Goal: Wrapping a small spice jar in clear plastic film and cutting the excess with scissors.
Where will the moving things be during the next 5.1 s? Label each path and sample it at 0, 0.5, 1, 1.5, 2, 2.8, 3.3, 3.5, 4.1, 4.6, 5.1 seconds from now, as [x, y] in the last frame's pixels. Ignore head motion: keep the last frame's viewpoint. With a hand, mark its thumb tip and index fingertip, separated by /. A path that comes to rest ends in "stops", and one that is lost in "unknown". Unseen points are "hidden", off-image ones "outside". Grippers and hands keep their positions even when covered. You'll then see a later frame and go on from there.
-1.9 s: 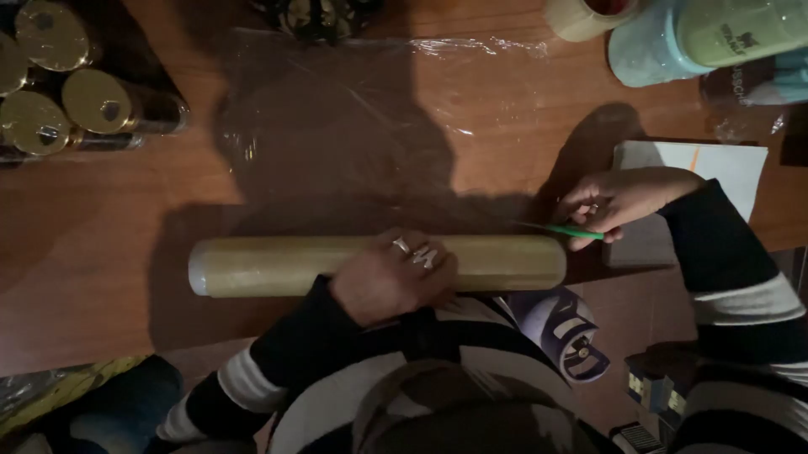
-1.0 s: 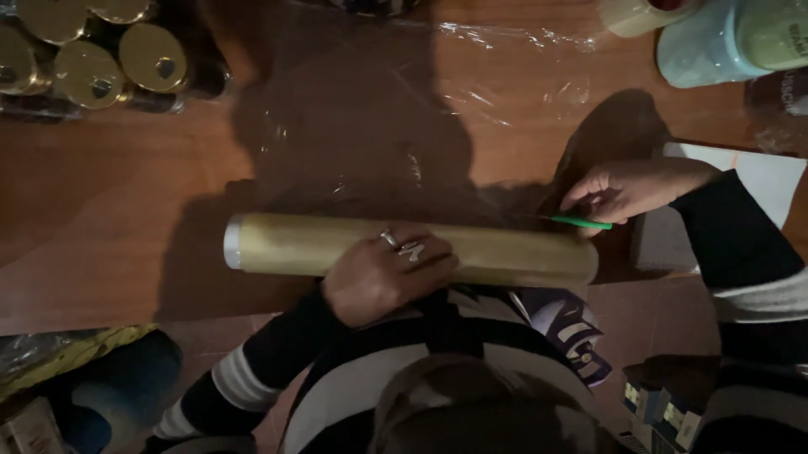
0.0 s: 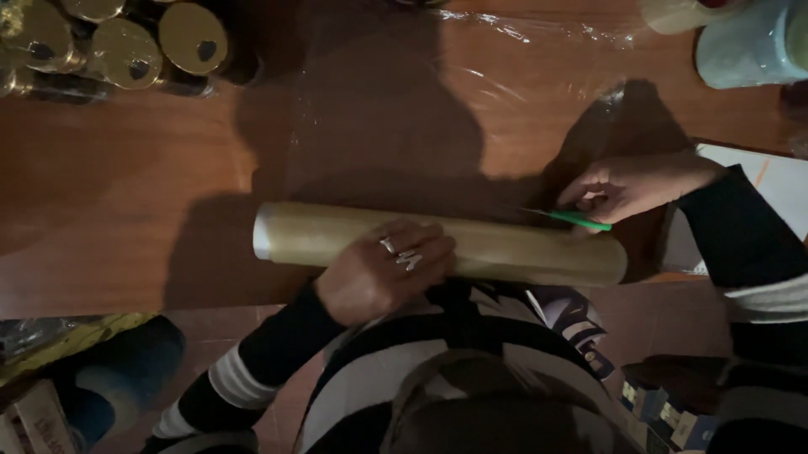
roll of cling film: [439, 246] [444, 246] [447, 249] [450, 246] [447, 247] [447, 246] [444, 247] [443, 247] [464, 249] [536, 173] outside
green-handled scissors: [564, 217] [547, 212] [522, 211] [499, 206] [466, 200] [392, 195] [332, 196] [291, 193] [666, 114] [676, 122] [684, 127]
left hand: [432, 274]/[451, 249] [440, 275]/[460, 252] [445, 277]/[465, 254] [451, 273]/[467, 252] [460, 272]/[468, 265] [463, 265]/[469, 256] [465, 270]/[468, 265] [465, 264]/[468, 262] [448, 243]/[463, 217] [412, 238]/[361, 181] outside
right hand: [592, 226]/[567, 216] [565, 226]/[557, 221] [553, 222]/[537, 212] [524, 214]/[509, 187] [489, 211]/[480, 203] [419, 223]/[415, 199] [363, 215]/[357, 202] [319, 207]/[319, 198] [635, 168]/[649, 89] [688, 145]/[718, 107] [647, 147]/[698, 117]

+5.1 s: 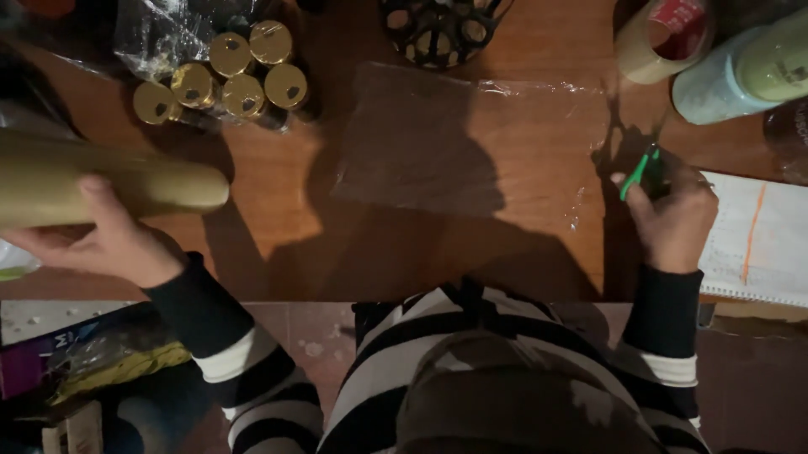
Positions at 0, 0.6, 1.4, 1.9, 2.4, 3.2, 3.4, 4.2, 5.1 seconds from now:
roll of cling film: [88, 184] [102, 196] [103, 188] [121, 191] stops
left hand: [88, 175]/outside [106, 194]/[20, 229] [143, 197]/[48, 199] [143, 212]/[21, 266] [406, 181]/[402, 120] [420, 228]/[393, 128] [436, 220]/[422, 115] [444, 210]/[431, 115] [408, 231]/[394, 141]
right hand: [618, 180]/[657, 153] [625, 187]/[681, 180] [588, 187]/[621, 159] [510, 208]/[543, 150] [500, 209]/[528, 133] [537, 213]/[563, 130] [520, 213]/[552, 114] [504, 188]/[522, 100] [527, 216]/[540, 125]

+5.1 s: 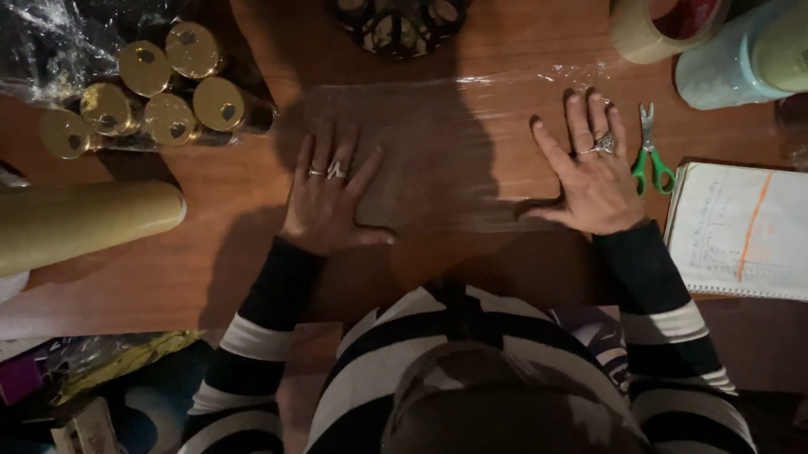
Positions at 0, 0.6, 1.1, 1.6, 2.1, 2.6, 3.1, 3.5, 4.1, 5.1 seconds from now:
green-handled scissors: [649, 153] [648, 154] [645, 163] [649, 179] [537, 250] [494, 277] [479, 258] [478, 259] [481, 259] [480, 250]
left hand: [397, 238]/[378, 145] [437, 236]/[446, 221] [450, 241]/[451, 232] [450, 226]/[452, 219] [458, 223]/[454, 227] [452, 212]/[454, 218] [454, 215]/[460, 219] [455, 218]/[462, 221] [442, 207]/[449, 211] [458, 218]/[455, 209]
right hand: [523, 217]/[535, 122] [628, 186]/[639, 159] [641, 205]/[663, 158] [646, 209]/[664, 200] [553, 285]/[541, 249] [499, 288]/[481, 287] [476, 273]/[473, 274] [469, 279]/[477, 277] [477, 278]/[476, 279] [467, 266]/[472, 266]

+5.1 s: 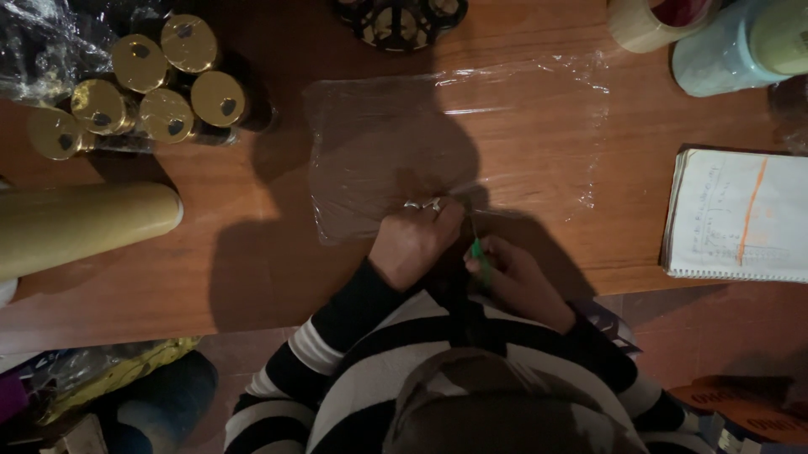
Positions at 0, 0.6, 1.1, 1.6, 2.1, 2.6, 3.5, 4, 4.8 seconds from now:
green-handled scissors: [477, 247] [476, 240] [478, 233] [477, 224] [481, 219] [481, 210] [482, 191] [481, 180] [478, 166]
left hand: [454, 216]/[451, 206] [454, 215]/[450, 206] [455, 219]/[452, 213] [453, 220]/[456, 210] [455, 229]/[457, 216] [458, 228]/[458, 215] [453, 224]/[451, 218] stops
right hand: [465, 264]/[470, 262] [469, 261]/[477, 256] [467, 252]/[474, 250] [470, 248]/[475, 251] [467, 239]/[475, 247] [471, 227]/[475, 232] [474, 211]/[477, 215] [472, 200]/[480, 206] [470, 183]/[482, 190]

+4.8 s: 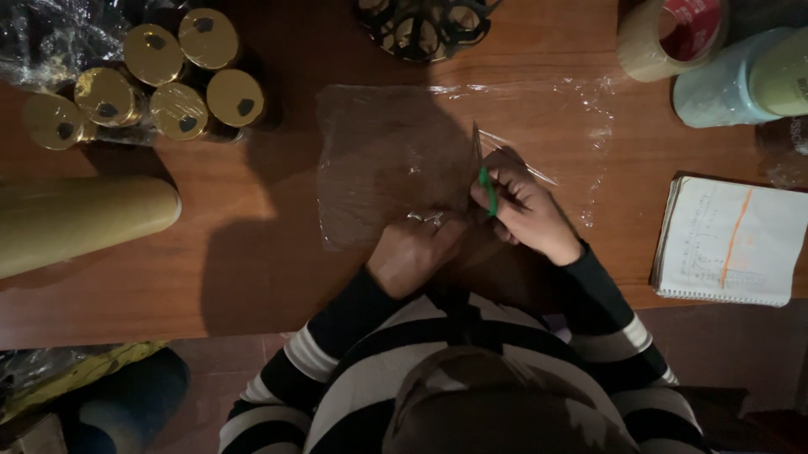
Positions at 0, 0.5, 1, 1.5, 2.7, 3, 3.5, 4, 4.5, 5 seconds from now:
green-handled scissors: [484, 173] [482, 161] [483, 150] [478, 140] [480, 123] [493, 117] [659, 160] [665, 165] [684, 166] [684, 166]
clear plastic film sheet: [460, 158] [458, 157] [457, 156] [452, 157] [446, 161] [395, 167] [409, 166] [410, 163] [409, 157] [404, 154]
smaller clear plastic film piece: hidden hidden hidden hidden hidden [546, 153] [546, 153] [546, 153] [546, 147] [584, 131]
left hand: [461, 233]/[458, 227] [459, 235]/[456, 229] [458, 236]/[455, 230] [454, 229]/[451, 224] [453, 233]/[450, 232] [456, 238]/[449, 236] [477, 241]/[476, 227] [481, 248]/[482, 236] [508, 256]/[494, 249] [496, 251]/[484, 250]
right hand: [475, 189]/[485, 197] [477, 175]/[485, 184] [473, 161]/[483, 167] [474, 152]/[480, 160] [480, 136]/[485, 142] [494, 117]/[490, 126] [638, 180]/[673, 178] [662, 192]/[664, 181] [523, 167]/[531, 116] [551, 160]/[564, 95]

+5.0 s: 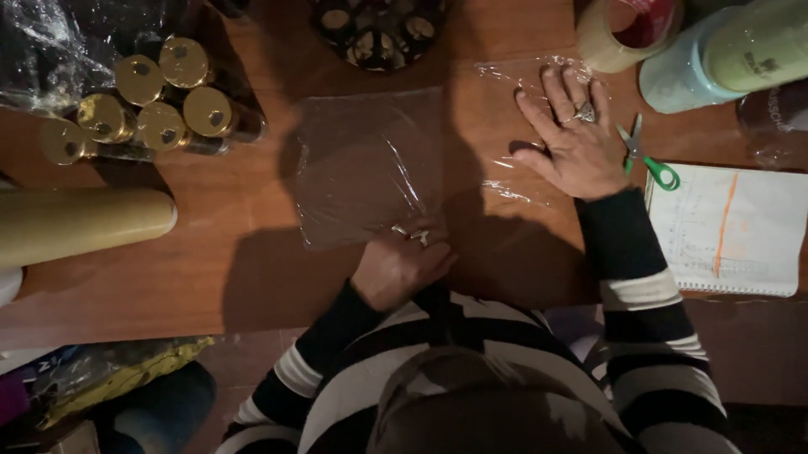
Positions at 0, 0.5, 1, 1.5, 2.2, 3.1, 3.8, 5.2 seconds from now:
clear plastic film sheet: [371, 165] [370, 161] [370, 161] [370, 161] [370, 161] [370, 161] [370, 161] [398, 171]
smaller clear plastic film piece: [543, 130] [544, 125] [545, 122] [550, 124] [545, 125] [543, 125] [541, 127] [551, 144]
left hand: [454, 250]/[445, 250] [500, 164]/[511, 138] [493, 170]/[508, 137] [500, 163]/[505, 146] [495, 163]/[509, 137] [493, 154]/[509, 136] [493, 148]/[508, 127] [349, 250]/[355, 245]
right hand: [512, 160]/[517, 97] [510, 199]/[508, 178] [516, 228]/[516, 215] [497, 197]/[510, 166] [519, 213]/[540, 176] [522, 219]/[528, 206] [510, 179]/[528, 126] [454, 236]/[448, 232]

